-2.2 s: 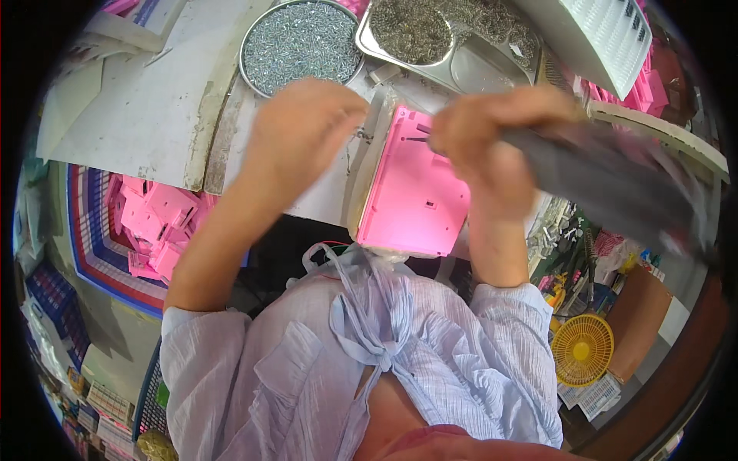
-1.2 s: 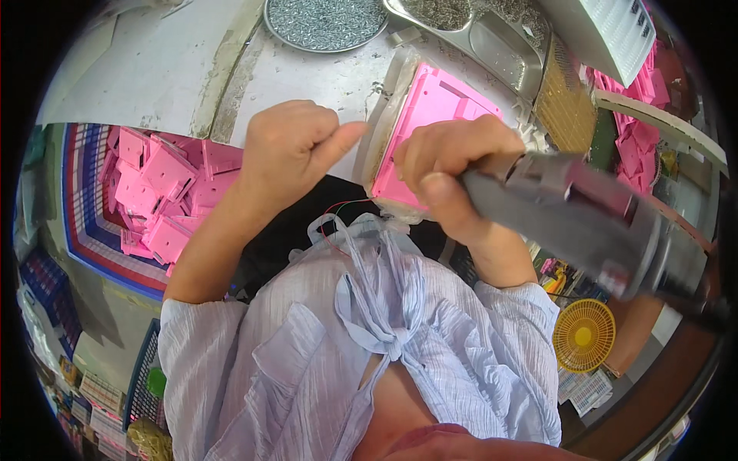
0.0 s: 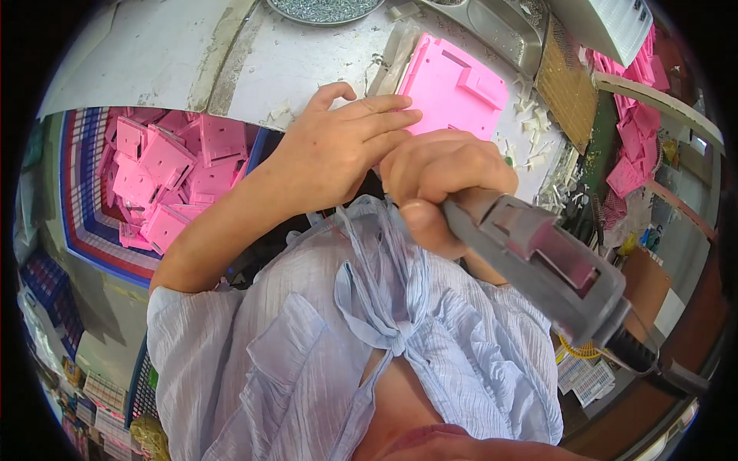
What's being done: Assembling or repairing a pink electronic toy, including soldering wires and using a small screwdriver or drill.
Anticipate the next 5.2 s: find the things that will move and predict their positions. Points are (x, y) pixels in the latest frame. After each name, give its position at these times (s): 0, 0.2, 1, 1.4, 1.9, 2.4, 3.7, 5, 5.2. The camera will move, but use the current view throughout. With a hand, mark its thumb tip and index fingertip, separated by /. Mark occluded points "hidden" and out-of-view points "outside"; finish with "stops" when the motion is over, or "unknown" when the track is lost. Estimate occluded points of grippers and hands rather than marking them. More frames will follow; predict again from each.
grey electric screwdriver: (536, 263) (611, 221) (653, 191) (638, 226) (667, 237) (676, 178) hidden hidden hidden
pink toy with closed back cover: (450, 98) (450, 98) (450, 98) (450, 98) (442, 120) (163, 219) hidden hidden hidden
left hand: (372, 161)/(409, 128) (370, 149)/(408, 130) (433, 139)/(457, 127) (445, 129)/(460, 123) (453, 74)/(483, 53) (158, 240)/(163, 241) unknown
right hand: (400, 209)/(427, 184) (463, 202)/(478, 158) (603, 170)/(593, 135) (555, 181)/(561, 161) (630, 200)/(634, 159) (626, 127)/(625, 106) (623, 116)/(671, 130) (473, 107)/(480, 129) (467, 110)/(480, 125)

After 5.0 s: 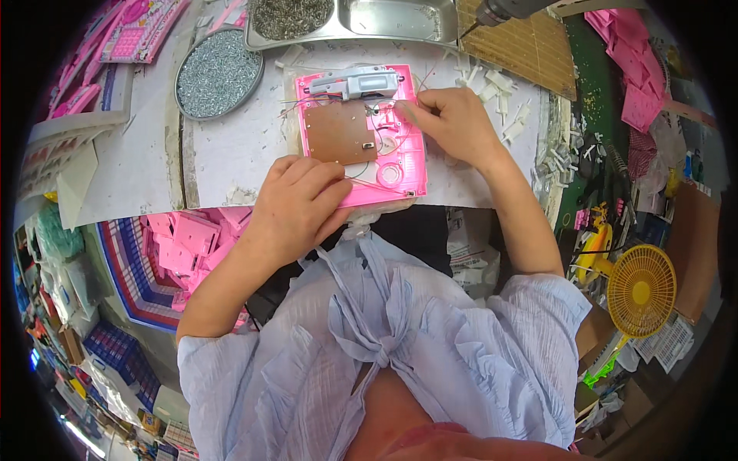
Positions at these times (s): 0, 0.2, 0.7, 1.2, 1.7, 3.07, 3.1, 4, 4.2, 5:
left hand: (338, 209)/(348, 186) (330, 215)/(336, 191) (393, 160)/(387, 127) (370, 231)/(388, 211) (314, 231)/(306, 233) (316, 223)/(315, 206) (317, 222)/(315, 206) (319, 217)/(317, 205) (319, 219)/(319, 203) (317, 213)/(340, 193)
right hand: (398, 109)/(425, 126) (395, 114)/(425, 121) (426, 120)/(428, 119) (418, 213)/(410, 160) (332, 221)/(323, 198) (393, 121)/(395, 116) (391, 121)/(392, 116) (408, 133)/(386, 122) (424, 123)/(407, 109) outside

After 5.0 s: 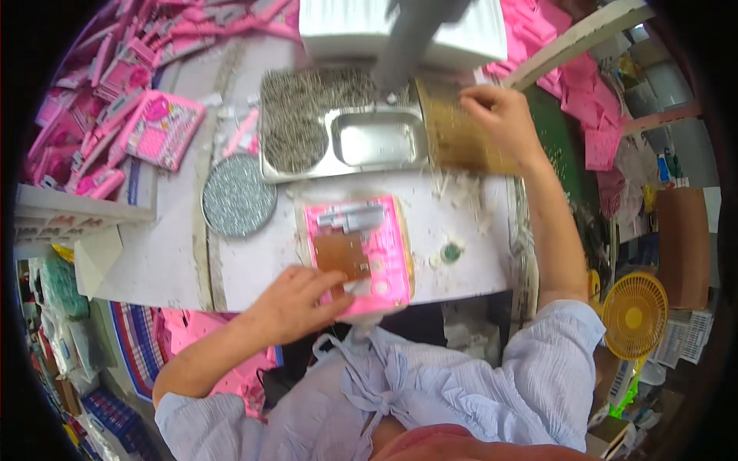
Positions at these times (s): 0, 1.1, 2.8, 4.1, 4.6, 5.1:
white plastic latch: hidden hidden (477, 249) (434, 315) (448, 299) (452, 283)
small metal spring: hidden hidden hidden (408, 320) (424, 304) (429, 285)
left hand: (329, 318)/(347, 302) (323, 319)/(337, 300) (378, 156)/(378, 147) (374, 236)/(356, 242) (370, 268)/(371, 262) (365, 268)/(365, 262)
right hand: (461, 100)/(458, 95) (495, 30)/(497, 3) (471, 261)/(472, 242) (441, 336)/(425, 313) (455, 309)/(438, 287) (458, 291)/(444, 272)

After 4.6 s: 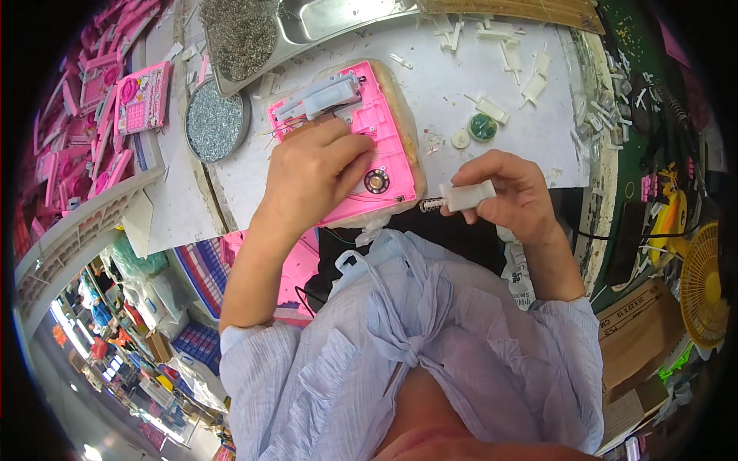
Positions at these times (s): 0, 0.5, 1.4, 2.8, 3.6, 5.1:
white plastic latch: (468, 196) (476, 172) (445, 148) (380, 150) stops
small metal spring: (431, 204) (441, 174) (410, 154) hidden hidden hidden
small metal motor: hidden hidden hidden hidden (438, 159) (546, 139)
left hand: (366, 156)/(365, 148) (367, 157)/(361, 150) (359, 153)/(356, 149) (359, 178)/(359, 168) (434, 130)/(429, 161) outside
right hand: (478, 213)/(453, 178) (484, 186)/(465, 155) (454, 167)/(450, 134) (590, 98)/(605, 88) (457, 173)/(462, 152) (537, 161)/(544, 117)

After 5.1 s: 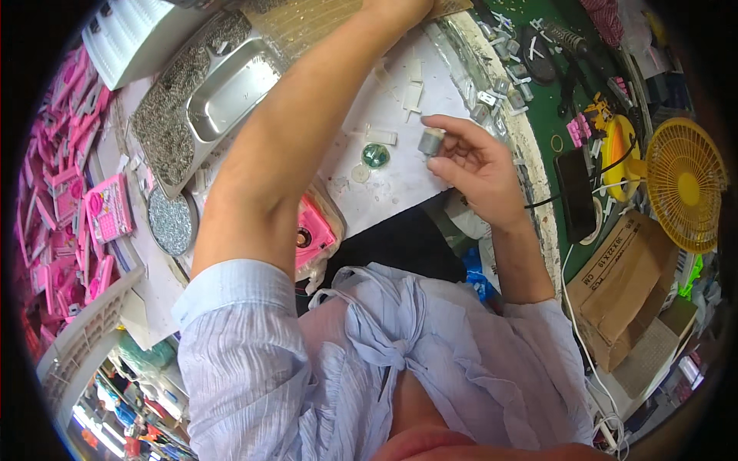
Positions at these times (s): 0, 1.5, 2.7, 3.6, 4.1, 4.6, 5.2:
small metal motor: (431, 142) (313, 233) (308, 231) (288, 182) hidden hidden hidden
left hand: outside (302, 244)/(287, 237) (288, 252)/(272, 245) (248, 231)/(238, 232) (252, 236)/(245, 242) (249, 239)/(236, 241) (257, 208)/(247, 193)
right hand: (430, 166)/(422, 123) (312, 237)/(294, 207) (327, 236)/(299, 233) (299, 182)/(286, 172) (262, 209)/(245, 212) (258, 211)/(245, 210) (271, 196)/(260, 194)

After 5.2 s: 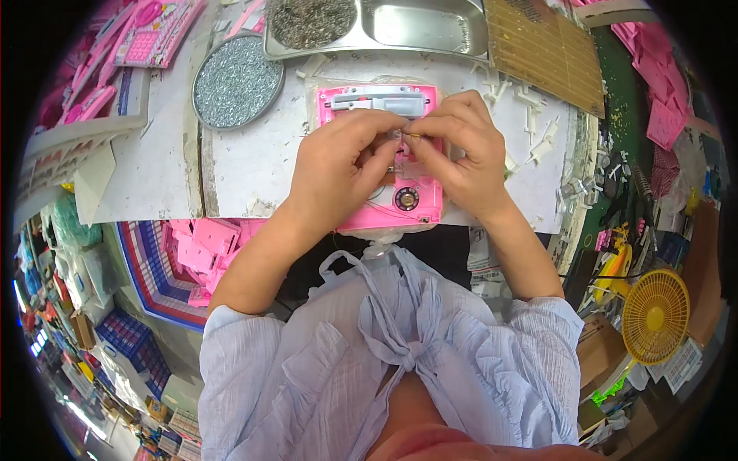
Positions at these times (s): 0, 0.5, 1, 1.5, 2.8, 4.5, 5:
black soldering iron: hidden hidden hidden (636, 250) (513, 213) (519, 210) (512, 211)
left hand: (390, 141)/(396, 119) (393, 138)/(400, 127) (374, 139)/(384, 133) (385, 146)/(394, 138) (406, 153)/(406, 145) stops
right hand: (413, 141)/(412, 132) (447, 142)/(451, 131) (634, 219)/(640, 215) (643, 271)/(644, 255) (482, 209)/(496, 192) (489, 202)/(499, 185) (478, 201)/(487, 182)

